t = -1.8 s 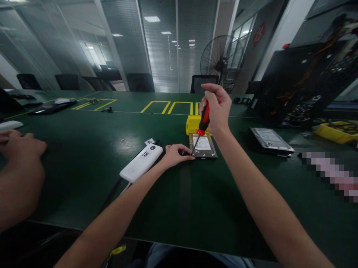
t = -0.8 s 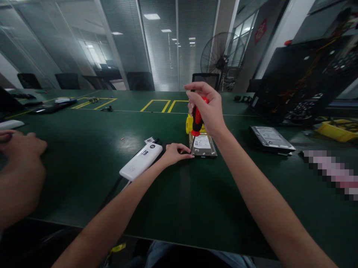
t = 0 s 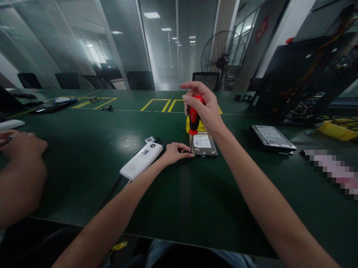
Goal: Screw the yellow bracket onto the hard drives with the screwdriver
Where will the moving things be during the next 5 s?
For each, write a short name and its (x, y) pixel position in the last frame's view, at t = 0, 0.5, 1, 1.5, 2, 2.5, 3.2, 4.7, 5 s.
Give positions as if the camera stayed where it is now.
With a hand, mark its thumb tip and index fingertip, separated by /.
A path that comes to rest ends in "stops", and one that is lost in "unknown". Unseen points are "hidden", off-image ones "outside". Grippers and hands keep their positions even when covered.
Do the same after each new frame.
right hand: (157, 99)/(154, 91) (161, 98)/(160, 98) (160, 100)/(159, 98) (158, 101)/(158, 99) (157, 102)/(158, 99) (158, 102)/(158, 100) (157, 102)/(157, 100) (157, 104)/(157, 105) (155, 108)/(154, 108)

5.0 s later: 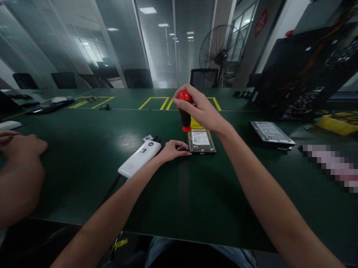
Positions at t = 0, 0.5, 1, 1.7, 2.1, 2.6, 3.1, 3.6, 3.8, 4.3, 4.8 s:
right hand: (149, 104)/(148, 103) (149, 107)/(155, 97) (149, 107)/(153, 94) (150, 107)/(153, 94) (149, 108)/(153, 95) (149, 108)/(152, 94) (149, 108)/(151, 95) (149, 108)/(148, 96) (149, 107)/(148, 97) stops

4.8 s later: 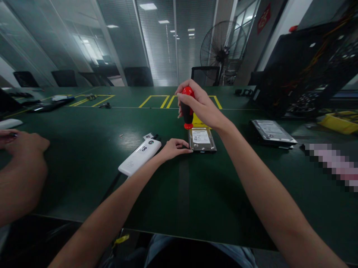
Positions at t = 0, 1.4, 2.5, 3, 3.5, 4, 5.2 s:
right hand: (151, 97)/(150, 96) (151, 106)/(156, 99) (153, 99)/(158, 100) (152, 97)/(156, 89) (158, 93)/(158, 94) (159, 90)/(161, 92) (166, 84)/(159, 91)

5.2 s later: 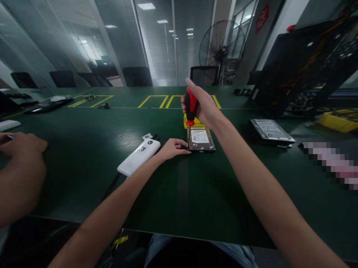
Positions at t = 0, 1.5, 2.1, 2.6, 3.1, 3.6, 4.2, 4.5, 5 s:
right hand: (163, 84)/(157, 91) (162, 85)/(157, 94) (166, 83)/(157, 94) (165, 88)/(163, 88) (169, 85)/(156, 92) (164, 88)/(156, 91) (166, 87)/(157, 83) (165, 89)/(156, 93) (161, 90)/(159, 92)

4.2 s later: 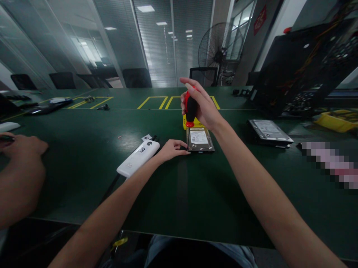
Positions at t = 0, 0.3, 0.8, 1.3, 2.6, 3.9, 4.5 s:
right hand: (163, 89)/(155, 84) (163, 90)/(154, 95) (159, 91)/(157, 93) (165, 85)/(152, 96) (165, 86)/(147, 94) (158, 92)/(155, 100) (166, 88)/(150, 99)

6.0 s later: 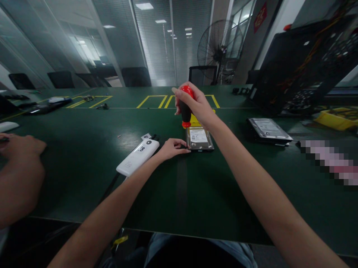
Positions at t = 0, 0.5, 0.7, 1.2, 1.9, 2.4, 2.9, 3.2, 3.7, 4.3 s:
right hand: (150, 92)/(150, 95) (153, 90)/(148, 97) (156, 89)/(149, 99) (160, 95)/(156, 96) (156, 99)/(156, 103) (153, 89)/(145, 99) (148, 96)/(152, 96) (146, 96)/(148, 98) (146, 95)/(144, 95) (157, 88)/(143, 96)

